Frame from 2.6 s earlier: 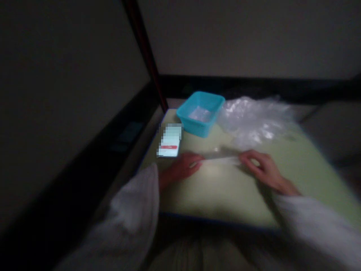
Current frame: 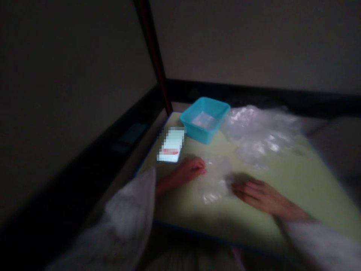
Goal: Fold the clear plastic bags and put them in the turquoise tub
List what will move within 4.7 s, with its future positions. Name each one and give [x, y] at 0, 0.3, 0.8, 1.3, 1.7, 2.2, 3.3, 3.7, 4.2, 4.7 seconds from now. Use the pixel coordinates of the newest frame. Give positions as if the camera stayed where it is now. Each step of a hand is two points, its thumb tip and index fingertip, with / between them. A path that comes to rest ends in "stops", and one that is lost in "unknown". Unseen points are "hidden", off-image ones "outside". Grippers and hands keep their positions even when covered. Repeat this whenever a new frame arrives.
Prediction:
clear plastic bag: [217, 179] [216, 178] [218, 169] [214, 164] stops
left hand: [205, 171]/[205, 173] [206, 171]/[205, 173] [198, 168]/[199, 168] [195, 163]/[196, 158] [196, 163]/[196, 156] [197, 162]/[196, 155] [195, 157]/[197, 152] [235, 179]/[225, 157] [217, 175]/[211, 155] [205, 176]/[210, 154]
right hand: [244, 196]/[232, 194] [239, 185]/[229, 182] [235, 173]/[237, 177] [232, 162]/[234, 163] [234, 164]/[234, 163] [235, 166]/[235, 162] [224, 172]/[223, 154] [224, 174]/[222, 155] [224, 172]/[223, 154] [231, 166]/[226, 154]

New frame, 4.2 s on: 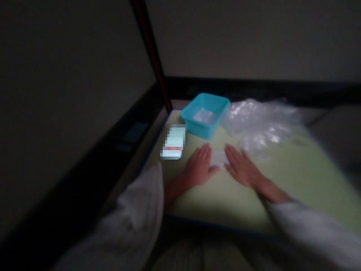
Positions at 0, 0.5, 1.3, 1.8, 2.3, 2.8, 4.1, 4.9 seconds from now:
left hand: [219, 168]/[212, 150] [208, 170]/[212, 149] [228, 188]/[232, 168] [219, 191]/[229, 170] [220, 192]/[229, 170] [220, 190]/[227, 166] [216, 193]/[227, 172] [207, 165]/[209, 149]
right hand: [226, 165]/[225, 148] [233, 159]/[228, 148] [242, 166]/[235, 164] [243, 174]/[237, 175] [240, 176]/[233, 175] [242, 175]/[232, 171] [242, 174]/[234, 173] [240, 174]/[228, 173]

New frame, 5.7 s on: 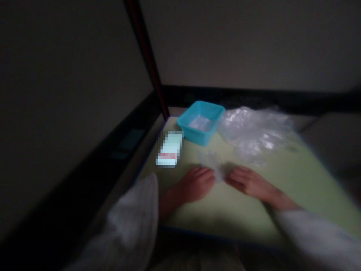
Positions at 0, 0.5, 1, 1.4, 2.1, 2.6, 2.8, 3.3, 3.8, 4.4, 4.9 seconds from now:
clear plastic bag: [213, 166] [216, 167] [220, 168] [220, 167] [217, 166] [217, 167] [217, 168] [218, 166] [220, 167] [228, 140] [231, 126]
left hand: [210, 183]/[213, 181] [215, 194]/[217, 182] [211, 177]/[214, 180] [210, 166]/[210, 170] [207, 163]/[209, 154] [218, 179]/[218, 162] [218, 181]/[218, 163] [216, 181]/[217, 163] [213, 171]/[216, 174] [204, 143]/[204, 145] [189, 128]/[192, 129]
right hand: [229, 183]/[228, 184] [229, 182]/[224, 181] [230, 180]/[227, 175] [230, 164]/[230, 159] [217, 184]/[215, 161] [216, 185]/[215, 161] [217, 186]/[216, 161] [224, 178]/[220, 171] [229, 168]/[226, 167] [228, 143]/[237, 128] [232, 127]/[241, 115]

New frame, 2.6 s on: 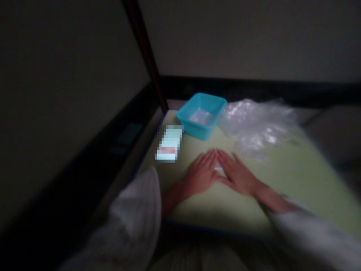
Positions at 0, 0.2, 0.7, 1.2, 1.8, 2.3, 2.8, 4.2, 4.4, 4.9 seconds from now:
clear plastic bag: [218, 162] [218, 162] [218, 161] [221, 161] [230, 135] [234, 120] [261, 108] [224, 150] [222, 145] [204, 120]
turquoise plastic tub: [201, 116] [201, 116] [201, 116] [201, 116] [201, 116] [202, 117] [218, 123] [233, 148] [231, 143] [205, 117]
left hand: [219, 174]/[218, 157] [219, 175]/[218, 157] [216, 175]/[218, 157] [214, 165]/[217, 168] [205, 138]/[205, 140] [189, 122]/[192, 122] [186, 129]/[187, 126] [190, 148]/[191, 140] [191, 141]/[192, 136] [191, 128]/[189, 128]
right hand: [217, 180]/[216, 155] [217, 180]/[216, 155] [225, 172]/[220, 165] [230, 163]/[227, 161] [230, 137]/[240, 122] [235, 120]/[245, 107] [260, 113]/[277, 98] [230, 145]/[227, 148] [234, 139]/[232, 143] [261, 129]/[254, 128]

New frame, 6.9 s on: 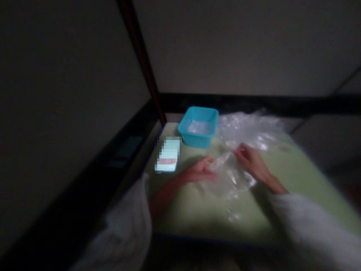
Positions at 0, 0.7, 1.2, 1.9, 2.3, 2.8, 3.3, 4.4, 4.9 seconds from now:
clear plastic bag: [228, 178] [228, 168] [247, 145] [225, 182] [221, 186] [222, 182] [219, 182] [215, 185] [217, 196]
left hand: [216, 177]/[215, 166] [202, 152]/[206, 160] [200, 152]/[200, 153] [207, 163]/[205, 155] [210, 175]/[210, 178] [215, 187]/[217, 181] [201, 163]/[201, 155] [191, 185]/[198, 171] [199, 177]/[198, 164]
right hand: [234, 151]/[239, 157] [240, 149]/[242, 156] [281, 146]/[277, 139] [212, 224]/[203, 201] [222, 188]/[221, 194] [235, 161]/[230, 157] [220, 187]/[212, 172] [219, 191]/[212, 174] [219, 184]/[213, 170]

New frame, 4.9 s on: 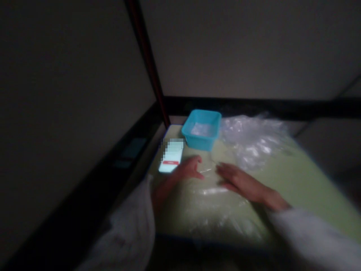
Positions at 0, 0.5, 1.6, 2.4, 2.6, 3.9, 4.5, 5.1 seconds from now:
clear plastic bag: [220, 199] [221, 198] [224, 198] [223, 192] [225, 191] [217, 181] stops
left hand: [202, 179]/[201, 166] [207, 166]/[207, 156] [214, 170]/[215, 167] [222, 185]/[217, 164] [223, 187]/[219, 167] [202, 201]/[206, 186] [197, 201]/[203, 189] [214, 222]/[208, 195]
right hand: [222, 186]/[216, 172] [222, 192]/[213, 180] [234, 171]/[228, 172] [232, 173]/[233, 177] [237, 171]/[240, 175] [233, 181]/[232, 185] [225, 191]/[217, 179] [217, 213]/[210, 187]

